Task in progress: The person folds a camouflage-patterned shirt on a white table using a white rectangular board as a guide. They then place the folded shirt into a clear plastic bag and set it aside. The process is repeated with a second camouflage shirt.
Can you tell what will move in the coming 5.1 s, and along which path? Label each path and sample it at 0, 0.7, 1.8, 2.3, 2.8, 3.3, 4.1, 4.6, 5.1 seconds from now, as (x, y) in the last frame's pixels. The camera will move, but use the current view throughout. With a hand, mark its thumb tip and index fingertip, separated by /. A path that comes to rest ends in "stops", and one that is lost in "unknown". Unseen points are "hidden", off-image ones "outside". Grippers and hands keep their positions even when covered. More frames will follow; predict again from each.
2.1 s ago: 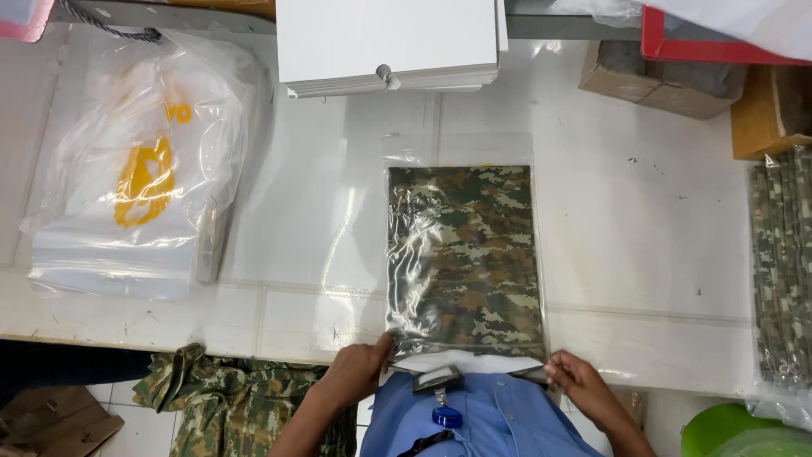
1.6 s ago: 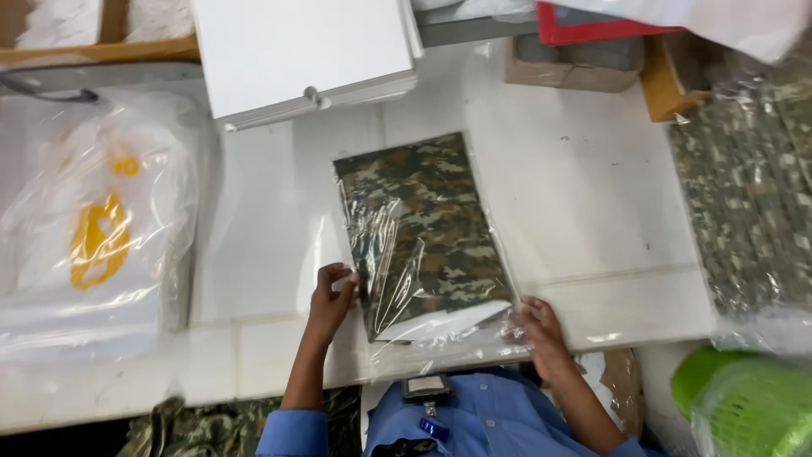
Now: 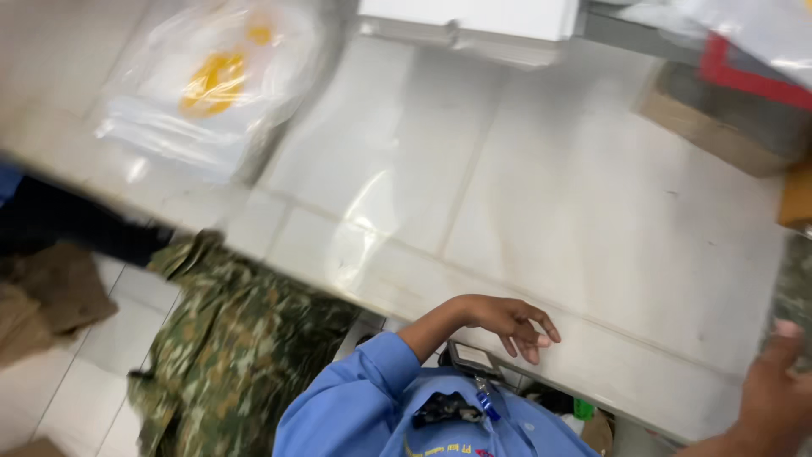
camouflage T-shirt: (235, 355) (160, 370) (123, 371) (258, 297) (500, 273) (526, 238) (667, 350) outside (683, 301)
left hand: (552, 354)/(555, 352) (189, 442)/outside (227, 439)/(241, 401) (178, 330)/(249, 300) (389, 249)/(432, 256) (399, 187)/(394, 196) (705, 38)/(674, 51) (737, 91)/(709, 101) (671, 197)/(667, 189)

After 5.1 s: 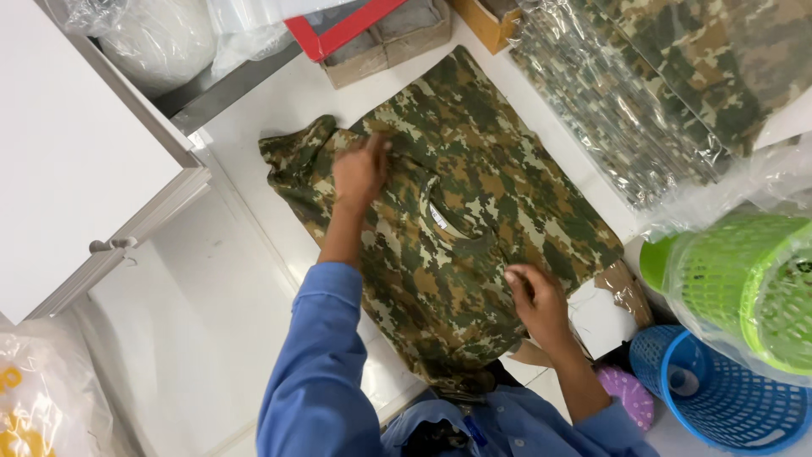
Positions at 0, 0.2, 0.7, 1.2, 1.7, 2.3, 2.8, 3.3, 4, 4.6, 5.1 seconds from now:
camouflage T-shirt: (463, 216) (463, 216) (384, 260) (325, 302) (337, 311) (337, 311) (337, 311) (337, 311) (337, 311) (379, 285) (384, 300)
white rectangular board: (70, 152) (70, 152) (70, 152) (70, 152) (70, 152) outside (281, 288) (308, 319) (295, 333) (287, 320) (287, 320)
left hand: (382, 153)/(376, 150) (401, 157)/(392, 160) (193, 263)/(191, 262) (302, 426)/(263, 393) outside (361, 429)/(363, 399) outside/(209, 408) outside outside outside outside
right hand: (504, 295)/(509, 287) (492, 283)/(511, 270) (326, 415)/(323, 400) (335, 379)/(319, 380) (269, 238)/(250, 221) (116, 186)/(95, 190) (400, 219)/(381, 215) (385, 259)/(392, 220) (355, 289)/(354, 256) (563, 241)/(634, 237) (603, 259)/(616, 249)

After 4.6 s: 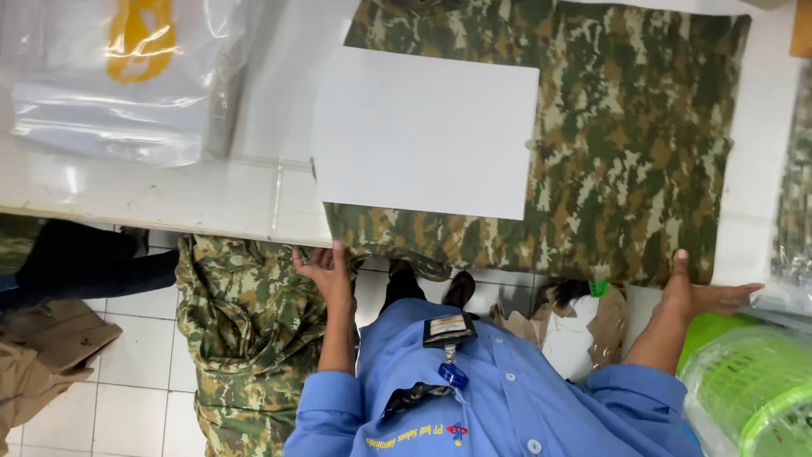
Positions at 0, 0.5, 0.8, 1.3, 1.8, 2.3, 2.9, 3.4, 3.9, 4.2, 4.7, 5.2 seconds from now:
camouflage T-shirt: (552, 146) (563, 154) (567, 112) (557, 88) (557, 73) (568, 100) (570, 111) (561, 114) (531, 118) (510, 92) (492, 93) (512, 122)
left hand: (336, 252)/(300, 258) (367, 264)/(375, 276) (375, 147)/(386, 156) (357, 183)/(333, 174) (361, 154)/(341, 146) (440, 6)/outside (432, 170)/(435, 152) (372, 147)/(350, 143) (332, 82)/(326, 82) (331, 77)/(329, 80) (344, 142)/(333, 144) (364, 143)/(364, 149)
right hand: (685, 251)/(758, 291) (723, 284)/(739, 286) (740, 197)/(764, 198) (441, 196)/(455, 139) (509, 118)/(529, 90) (724, 33)/(724, 5) (735, 162)/(731, 148) (410, 135)/(400, 128) (360, 56)/(369, 56) (345, 50)/(349, 52) (366, 155)/(372, 140) (378, 141)/(382, 139)

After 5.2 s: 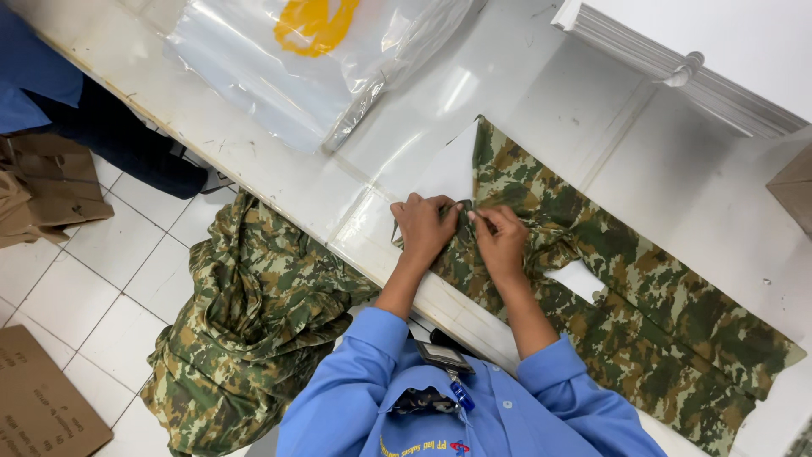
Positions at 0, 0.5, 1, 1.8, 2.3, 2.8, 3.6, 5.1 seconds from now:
camouflage T-shirt: (609, 286) (615, 291) (611, 291) (573, 296) (603, 297) (603, 269) (589, 245) (580, 291)
small clear plastic clip: hidden hidden hidden hidden hidden hidden (456, 193) (475, 205)
left hand: (459, 215)/(454, 218) (473, 212)/(460, 215) (473, 204)/(461, 209) (466, 204)/(453, 206) (469, 205)/(463, 204) (463, 203)/(458, 198) (462, 210)/(451, 214) (565, 289)/(562, 240)
right hand: (471, 220)/(476, 219) (471, 233)/(471, 231) (581, 311)/(571, 312) outside outside unknown

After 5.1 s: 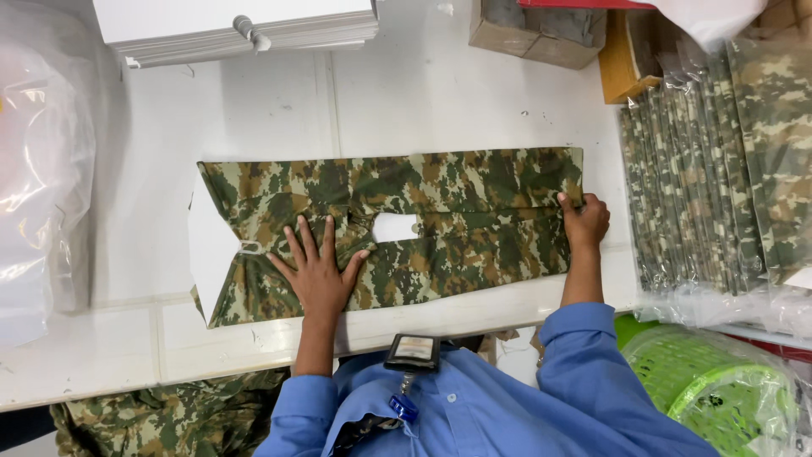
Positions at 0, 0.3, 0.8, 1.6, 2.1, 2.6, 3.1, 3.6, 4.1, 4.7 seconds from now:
camouflage T-shirt: (412, 231) (418, 222) (319, 225) (345, 233) (331, 227) (363, 194) (412, 206) stops
white rectangular board: (304, 237) (304, 237) (304, 237) (319, 233) (309, 226) (343, 197) (412, 216) (420, 218) stops
left hand: (366, 257)/(330, 223) (364, 261)/(327, 227) (181, 337)/(218, 301) (228, 251)/(217, 255) (208, 253)/(207, 261) (253, 251)/(252, 263) (375, 290)/(370, 269) (411, 233)/(404, 226) (551, 104)/(551, 103) outside
right hand: (558, 205)/(581, 207) (585, 196)/(589, 189) (200, 261)/(192, 214) (311, 145)/(307, 127) (268, 136)/(286, 128) (242, 198)/(251, 164) (417, 264)/(394, 238) outside outside outside

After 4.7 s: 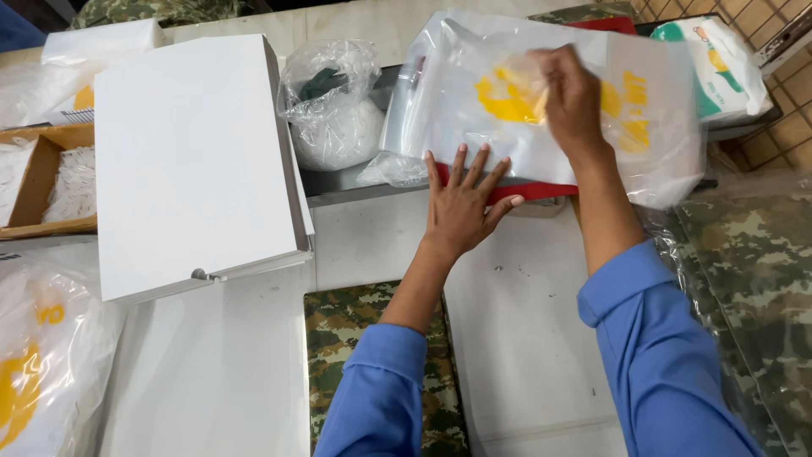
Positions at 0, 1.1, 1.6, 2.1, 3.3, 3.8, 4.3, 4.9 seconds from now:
clear plastic bag with yellow logo: (546, 99) outside outside (331, 451) (338, 412) (384, 361) (383, 302) (386, 229)
left hand: (520, 207)/(512, 166) outside outside outside/(408, 441) (387, 394)/(387, 391) (332, 379)/(328, 364) (313, 308)/(326, 286) (327, 285)/(318, 271)
right hand: (543, 83)/(534, 79) outside outside outside/(443, 455) (468, 420)/(472, 422) (517, 394)/(504, 389) (493, 327)/(483, 306) (445, 291)/(448, 279)

